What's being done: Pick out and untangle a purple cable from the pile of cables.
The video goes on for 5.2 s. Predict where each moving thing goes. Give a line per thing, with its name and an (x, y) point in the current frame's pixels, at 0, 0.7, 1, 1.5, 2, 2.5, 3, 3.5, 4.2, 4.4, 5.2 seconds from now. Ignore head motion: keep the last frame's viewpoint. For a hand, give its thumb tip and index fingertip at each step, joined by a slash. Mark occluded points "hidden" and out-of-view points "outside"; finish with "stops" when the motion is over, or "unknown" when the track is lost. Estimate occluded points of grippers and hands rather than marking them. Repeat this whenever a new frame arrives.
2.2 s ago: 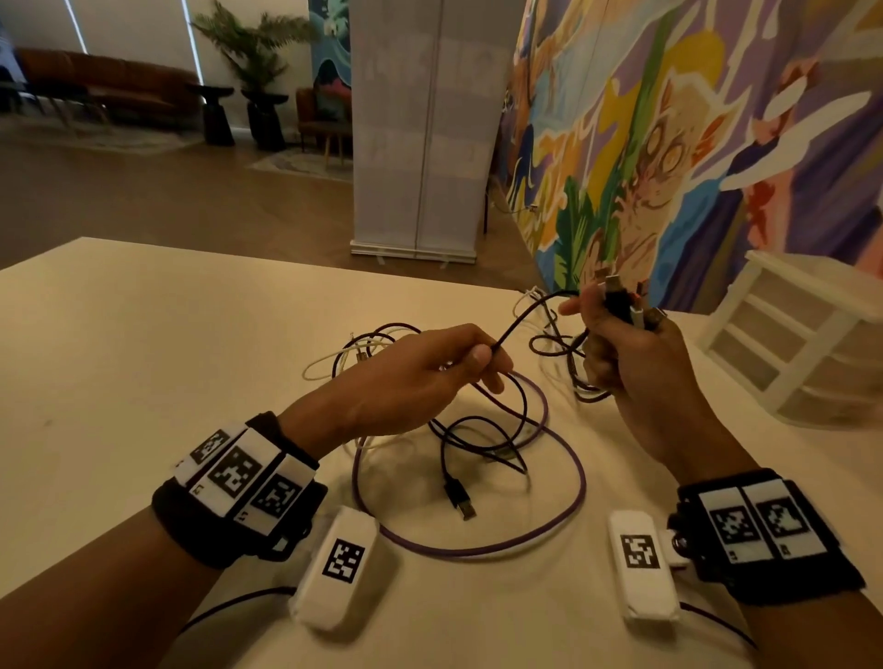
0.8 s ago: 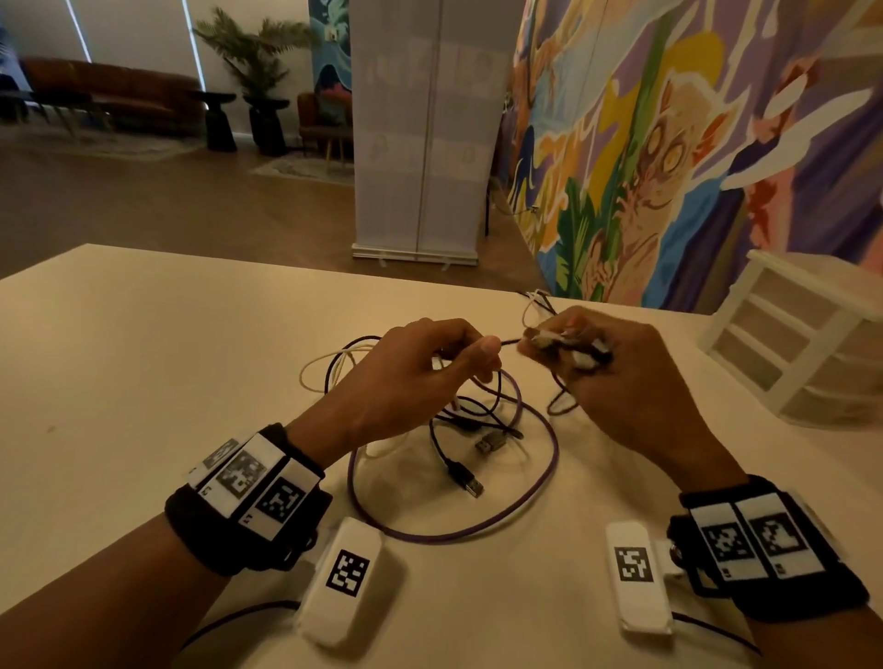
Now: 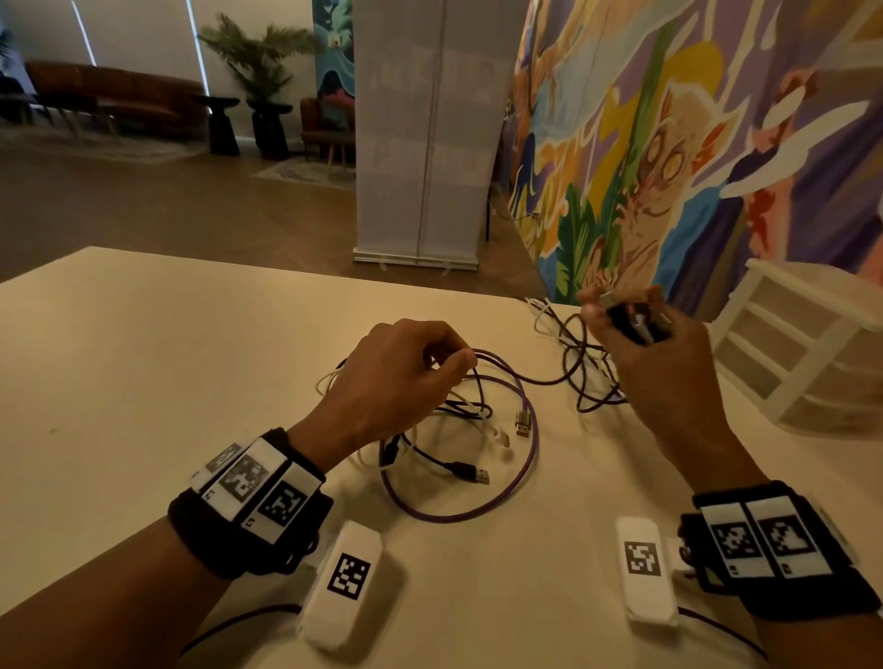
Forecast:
bundle of USB cables with gathered plugs: (614, 335) (561, 380) (628, 342) (657, 262) (605, 328) (560, 360) (535, 385) (531, 392) (555, 375) stops
tangle of black and white cables: (435, 411) (433, 416) (430, 396) (432, 399) (420, 399) (420, 425) (412, 425) (410, 427) (432, 419) (424, 417) (425, 422)
black USB cable: (428, 457) (427, 457) (419, 447) (416, 443) (423, 446) (435, 453) (437, 457) (439, 460) (441, 457) (460, 464) (445, 460)
left hand: (474, 352)/(472, 352) (493, 357)/(496, 360) (434, 290)/(459, 338) (433, 302)/(453, 345) (472, 303)/(465, 313) (515, 378)/(524, 351) (513, 379)/(522, 369) (511, 390)/(517, 382) (507, 361)/(511, 355) (545, 381)/(529, 393) (532, 366)/(514, 365)
right hand: (593, 308)/(593, 291) (525, 395)/(515, 382) (587, 321)/(594, 345) (661, 205)/(641, 238) (561, 337)/(588, 360) (507, 400)/(528, 369) (504, 416)/(504, 361) (509, 424)/(503, 374) (550, 394)/(536, 356) (519, 405)/(508, 368) (540, 394)/(528, 359)

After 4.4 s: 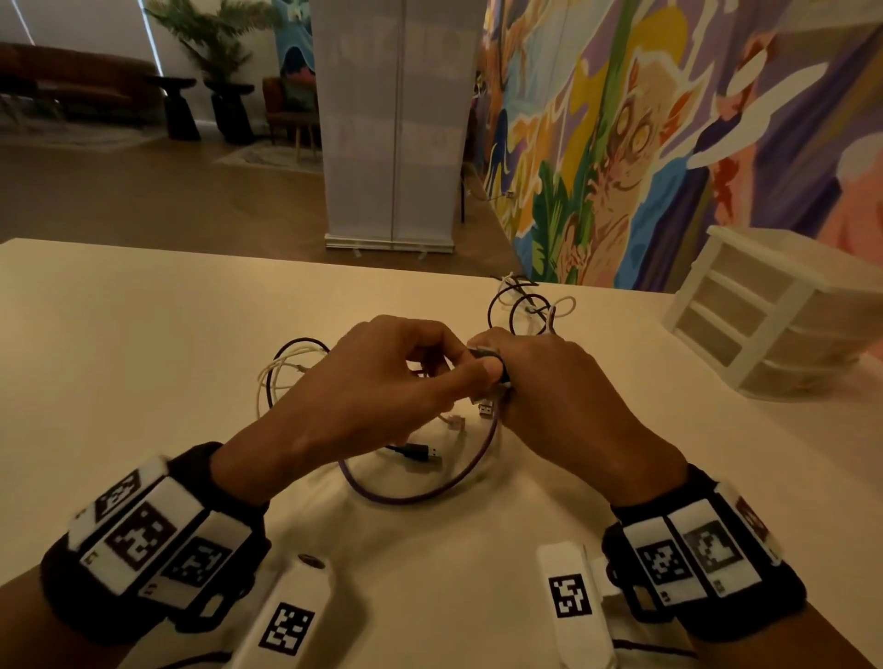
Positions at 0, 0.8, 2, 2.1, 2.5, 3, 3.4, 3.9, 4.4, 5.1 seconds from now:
bundle of USB cables with gathered plugs: (504, 352) (507, 355) (493, 346) (488, 347) (479, 349) (474, 347) (470, 344) (474, 341) (487, 355) (519, 330)
black USB cable: (406, 450) (391, 447) (404, 448) (399, 447) (389, 444) (386, 444) (385, 443) (384, 445) (388, 446) (379, 443)
left hand: (492, 358)/(479, 372) (479, 343)/(464, 343) (503, 359)/(500, 313) (482, 358)/(483, 319) (461, 353)/(466, 318) (456, 341)/(462, 317) (450, 338)/(457, 309) (456, 337)/(466, 303) (465, 344)/(474, 316) (460, 327)/(472, 284)
right hand: (476, 385)/(465, 347) (496, 372)/(484, 337) (472, 378)/(481, 343) (449, 391)/(468, 350) (495, 335)/(481, 370) (485, 328)/(464, 360) (477, 326)/(463, 284) (483, 311)/(484, 314) (491, 307)/(497, 399) (506, 312)/(536, 374)

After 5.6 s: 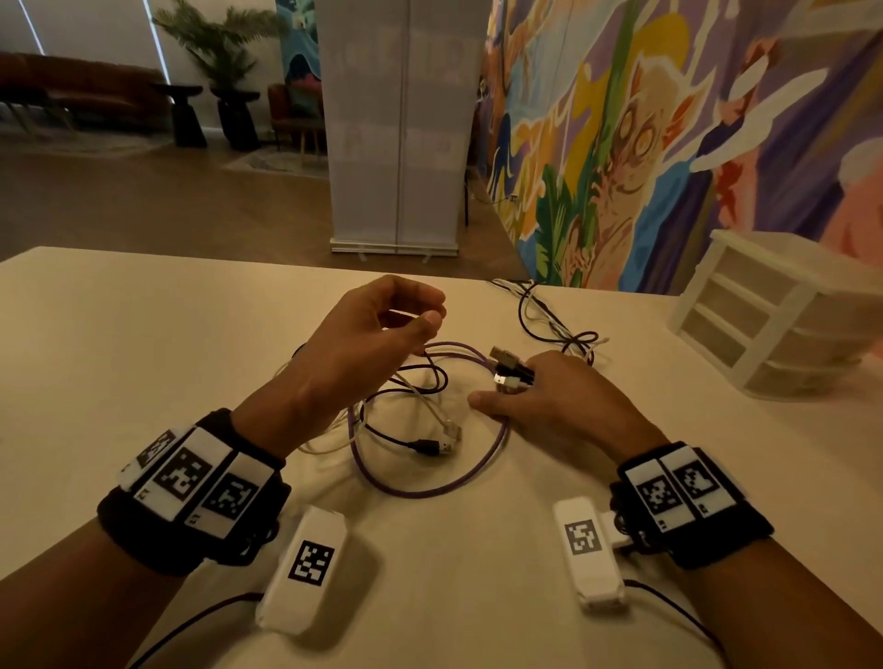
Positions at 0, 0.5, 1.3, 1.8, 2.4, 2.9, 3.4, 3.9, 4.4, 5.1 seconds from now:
purple cable: (469, 477) (490, 438) (490, 452) (486, 454) (519, 487) (511, 523) (534, 541) (524, 568) (482, 519) (474, 511)
bundle of USB cables with gathered plugs: (524, 361) (545, 315) (546, 308) (548, 297) (577, 307) (592, 313) (586, 302) (570, 313) (588, 300) (597, 306)
tangle of black and white cables: (393, 400) (382, 399) (389, 402) (381, 412) (384, 410) (377, 424) (374, 414) (379, 407) (391, 382) (425, 409)
black USB cable: (389, 437) (385, 437) (387, 441) (396, 447) (388, 451) (361, 462) (366, 449) (387, 425) (455, 395) (457, 431)
left hand: (437, 312)/(444, 296) (441, 327)/(449, 283) (459, 329)/(453, 322) (477, 361)/(485, 360) (453, 360)/(456, 349) (462, 360)/(458, 365) (455, 325)/(452, 339) (448, 322)/(447, 346) (470, 323)/(481, 354) (461, 381)/(493, 372)
right hand: (474, 392)/(519, 404) (511, 325)/(520, 346) (499, 300)/(510, 328) (521, 290)/(522, 322) (627, 241)/(607, 279) (619, 241)/(645, 307) (580, 257)/(562, 280) (537, 285)/(540, 309) (570, 262)/(565, 266) (594, 254)/(567, 258)

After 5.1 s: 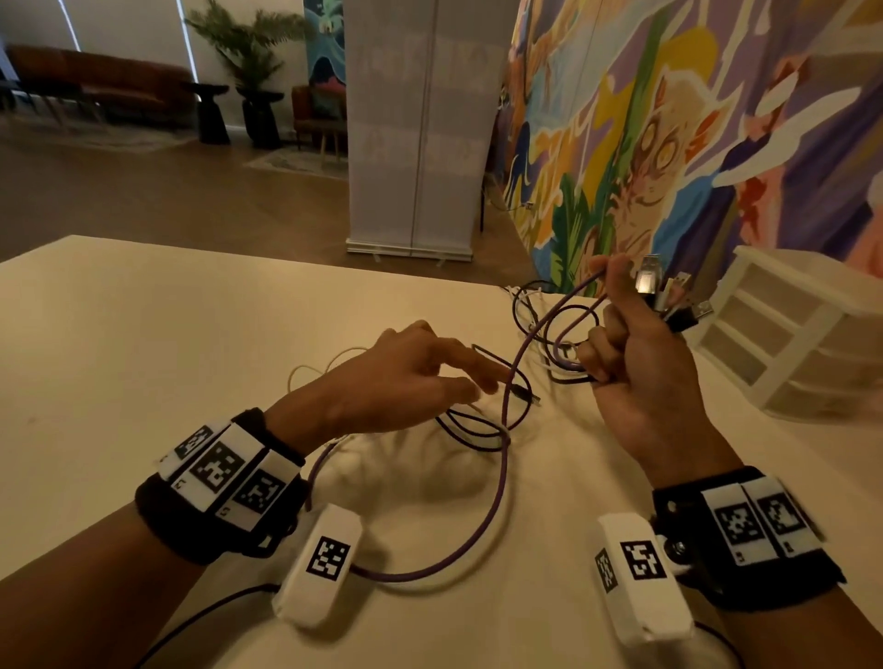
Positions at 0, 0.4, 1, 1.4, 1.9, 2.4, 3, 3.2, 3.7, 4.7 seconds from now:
purple cable: (490, 516) (483, 501) (482, 481) (472, 451) (475, 433) (613, 291) (507, 318) (547, 294) (621, 328) (595, 374)
bundle of USB cables with gathered plugs: (621, 317) (560, 327) (584, 320) (632, 307) (560, 326) (580, 324) (580, 322) (640, 311) (542, 343) (601, 319)
tangle of black and white cables: (444, 411) (441, 402) (441, 391) (449, 410) (446, 403) (442, 391) (438, 392) (424, 384) (414, 402) (380, 386)
black USB cable: (476, 435) (473, 420) (473, 391) (484, 431) (478, 415) (470, 402) (469, 401) (463, 386) (454, 420) (450, 364)
left hand: (481, 385)/(514, 378) (482, 334)/(487, 351) (500, 343)/(497, 362) (501, 386)/(505, 404) (499, 370)/(498, 385) (483, 337)/(491, 355) (480, 316)/(492, 341) (477, 314)/(483, 334) (470, 335)/(482, 368) (376, 284)/(374, 315)
right hand: (621, 265)/(593, 268) (518, 306)/(503, 332) (546, 293)/(535, 307) (611, 263)/(602, 271) (511, 312)/(507, 325) (542, 299)/(566, 356) (538, 305)/(539, 305) (639, 252)/(636, 272) (501, 368)/(495, 361) (607, 258)/(576, 268)

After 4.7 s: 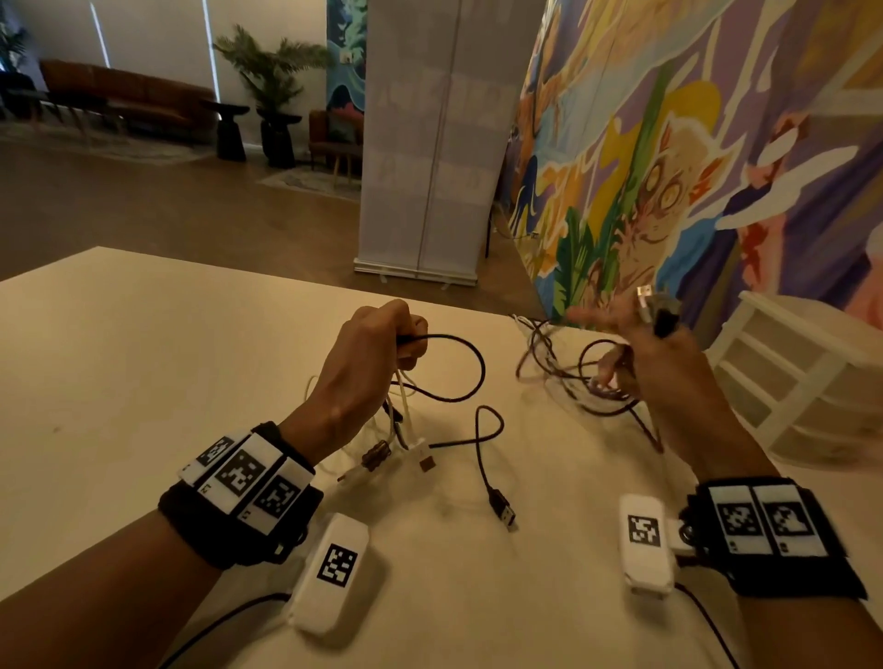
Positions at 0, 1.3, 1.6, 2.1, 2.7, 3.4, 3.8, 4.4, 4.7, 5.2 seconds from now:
purple cable: (607, 411) (565, 373) (581, 372) (609, 370) (596, 368) hidden hidden hidden hidden hidden
bundle of USB cables with gathered plugs: (614, 359) (606, 357) (578, 360) (526, 409) (537, 409) (620, 363) (594, 364) (626, 370) (586, 364) (578, 361)
tangle of black and white cables: (400, 414) (406, 431) (410, 434) (404, 400) (399, 405) (405, 413) (403, 410) (410, 421) (413, 426) (421, 437)
black USB cable: (469, 396) (510, 372) (483, 359) (460, 319) (470, 329) (516, 393) (484, 354) (522, 373) (500, 367) (501, 385)
left hand: (401, 315)/(399, 345) (483, 345)/(489, 355) (493, 350)/(487, 372) (422, 295)/(435, 316) (412, 291)/(423, 313) (434, 317)/(447, 331) (435, 302)/(452, 322) (465, 343)/(409, 341) (500, 354)/(478, 336) (504, 367)/(507, 385)
right hand: (621, 300)/(591, 308) (616, 317)/(598, 337) (566, 331)/(536, 335) (473, 452)/(490, 431) (497, 455)/(494, 441) (626, 315)/(621, 330) (568, 339)/(560, 354) (630, 317)/(619, 328) (554, 336)/(545, 363) (559, 332)/(531, 354)

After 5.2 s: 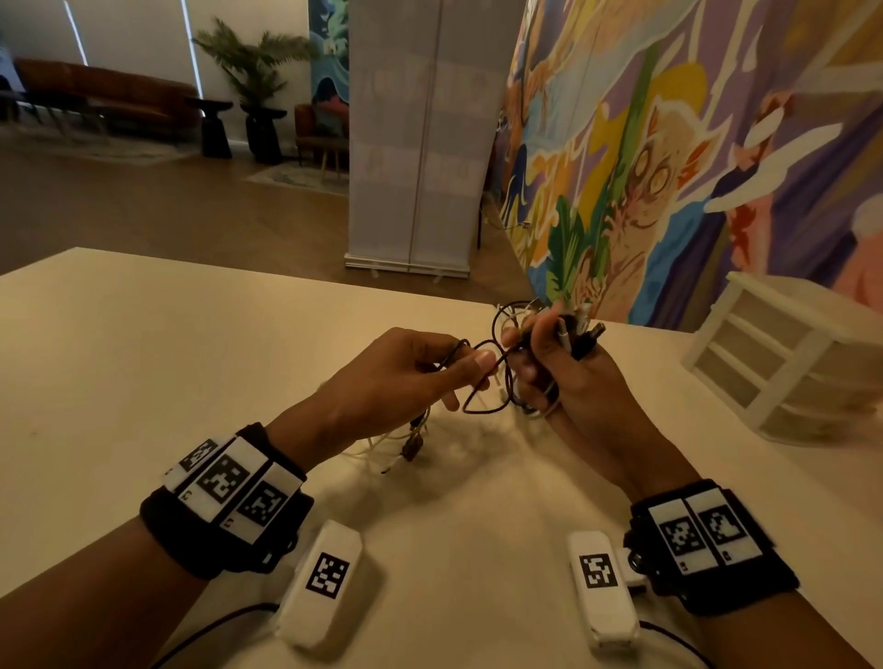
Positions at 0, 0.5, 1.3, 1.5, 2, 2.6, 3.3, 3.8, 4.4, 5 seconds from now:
bundle of USB cables with gathered plugs: (563, 345) (619, 346) (555, 350) (551, 353) (552, 358) (556, 348) (573, 342) (593, 332) (631, 348) (655, 350)
tangle of black and white cables: (407, 428) (393, 394) (414, 409) (408, 405) (414, 399) (421, 406) (421, 425) (424, 432) (409, 389) (393, 366)
black USB cable: (486, 372) (459, 326) (490, 372) (479, 362) (465, 326) (473, 341) (483, 342) (475, 346) (470, 289) (452, 271)
left hand: (488, 354)/(492, 372) (374, 269)/(402, 316) (437, 299)/(460, 346) (422, 289)/(452, 323) (403, 254)/(458, 261) (437, 275)/(487, 278) (449, 294)/(481, 284) (465, 390)/(456, 285) (420, 326)/(455, 341) (372, 321)/(324, 254)
right hand: (543, 317)/(515, 340) (617, 293)/(645, 315) (517, 335)/(512, 344) (503, 356)/(517, 372) (512, 399)/(518, 365) (513, 375)/(523, 332) (542, 343)/(550, 310) (569, 336)/(588, 336) (637, 316)/(649, 315) (685, 307)/(694, 312)

